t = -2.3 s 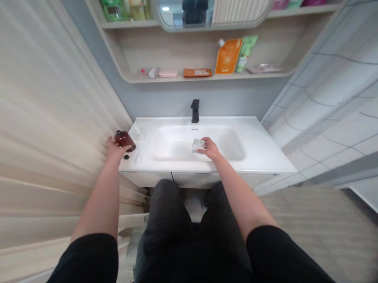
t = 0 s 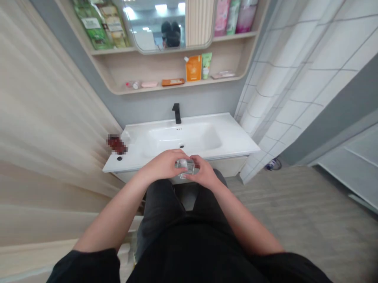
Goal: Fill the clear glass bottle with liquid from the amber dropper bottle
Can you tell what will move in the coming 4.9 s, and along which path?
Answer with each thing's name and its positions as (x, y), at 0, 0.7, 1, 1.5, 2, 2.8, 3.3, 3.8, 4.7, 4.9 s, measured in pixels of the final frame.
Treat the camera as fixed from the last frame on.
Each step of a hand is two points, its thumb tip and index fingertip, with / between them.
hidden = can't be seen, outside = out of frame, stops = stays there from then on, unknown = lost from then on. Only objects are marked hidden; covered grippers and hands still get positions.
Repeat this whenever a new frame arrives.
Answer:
clear square bottle: (187, 168) (184, 168) (184, 168) (184, 168) (185, 167) (218, 143) (226, 128) (224, 125) stops
white pump cap with tube: (183, 164) (184, 162) (184, 161) (182, 162) (184, 162) (223, 140) (229, 125) (226, 120) stops
left hand: (184, 167)/(191, 161) (187, 168)/(186, 148) (186, 167)/(186, 147) (186, 168)/(187, 148) (187, 166)/(185, 149) (166, 153)/(164, 148) (167, 153)/(165, 155) (167, 153)/(165, 156) unknown
right hand: (183, 176)/(187, 161) (183, 178)/(186, 160) (183, 178)/(187, 160) (183, 179)/(185, 161) (184, 178)/(186, 160) (213, 144)/(223, 140) (221, 128)/(231, 125) (217, 128)/(226, 123) (188, 149)/(187, 148) (187, 149)/(187, 148)

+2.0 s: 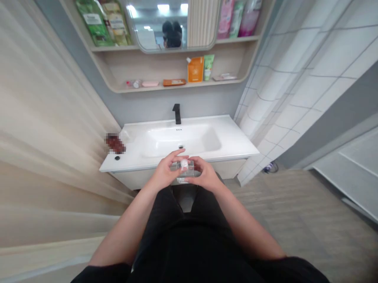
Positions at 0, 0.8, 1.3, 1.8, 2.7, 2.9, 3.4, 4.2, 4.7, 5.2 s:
clear square bottle: (185, 169) (218, 145) (226, 131) (224, 127) stops
clear square bottle: (129, 138) (129, 138) (129, 138) (129, 138) hidden hidden (179, 148) stops
white pump cap with tube: (184, 164) (223, 142) (229, 127) (227, 123) stops
white pump cap with tube: (124, 132) (124, 132) (124, 132) (124, 132) hidden hidden (174, 143) stops
left hand: (188, 168)/(185, 151) (165, 153)/(163, 148) (167, 154)/(164, 155) (167, 154)/(164, 156) unknown
right hand: (184, 180)/(187, 161) (213, 146)/(223, 142) (222, 130)/(232, 127) (217, 130)/(226, 125) (187, 150)/(187, 149) (187, 151)/(187, 149) (174, 155)/(176, 143) (174, 156)/(179, 149) stops

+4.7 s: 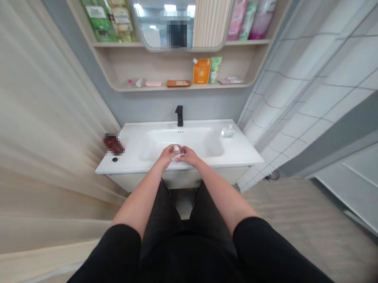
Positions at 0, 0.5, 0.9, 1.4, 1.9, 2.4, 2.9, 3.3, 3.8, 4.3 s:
amber bottle: (114, 145) (114, 145) (114, 145) (114, 145) (114, 145) (114, 145) (114, 145) (114, 145) (113, 143) (129, 134)
white pump cap with tube: (176, 148) (176, 148) (177, 148) (174, 146) (169, 145) (132, 160) (132, 161) (132, 160) (131, 157) (131, 157)

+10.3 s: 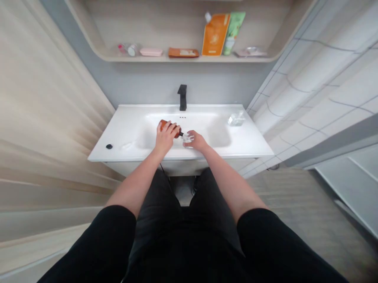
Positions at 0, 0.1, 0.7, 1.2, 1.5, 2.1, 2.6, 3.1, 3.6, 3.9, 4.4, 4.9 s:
amber bottle: (170, 129) (170, 129) (170, 129) (171, 129) (171, 128) (172, 128) (173, 126) (175, 122) (178, 120) (180, 117) (184, 114) (189, 111)
left hand: (173, 134)/(181, 127) (173, 134)/(181, 127) (173, 134)/(180, 128) (174, 134)/(181, 128) (174, 134)/(182, 128) (174, 134)/(182, 128) (175, 133)/(184, 127) (177, 130)/(186, 126) (179, 129)/(189, 125) (181, 128)/(190, 124) (183, 126)/(194, 124) (188, 125)/(197, 125)
right hand: (184, 145)/(187, 135) (184, 145)/(187, 135) (184, 145)/(187, 135) (184, 146)/(187, 135) (183, 146)/(187, 135) (184, 146)/(187, 135) (184, 145)/(188, 134) (184, 143)/(189, 133) (184, 142)/(190, 132) (184, 141)/(190, 131) stops

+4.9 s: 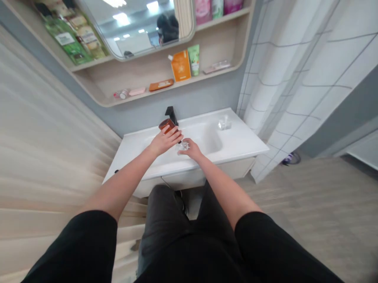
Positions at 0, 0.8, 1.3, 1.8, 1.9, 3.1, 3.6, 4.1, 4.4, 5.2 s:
amber bottle: (169, 130) (161, 147) (159, 155) (158, 153) (159, 154) (115, 157) stops
clear square bottle: (182, 146) (182, 147) (206, 142) (232, 136) (237, 138) (235, 140) (209, 153) (180, 179) (178, 182) (177, 186)
white pump cap with tube: (131, 168) (131, 168) (131, 168) (131, 168) (131, 168) (122, 164) (136, 162) (164, 166) (176, 176) (179, 178)
left hand: (174, 140)/(183, 138) (167, 149)/(159, 140) (168, 154)/(160, 147) (168, 154)/(160, 147) (168, 154)/(160, 148) (124, 162)/(118, 159) (139, 164)/(136, 161) (162, 171)/(165, 165) (173, 181)/(179, 178) (173, 187)/(179, 172)

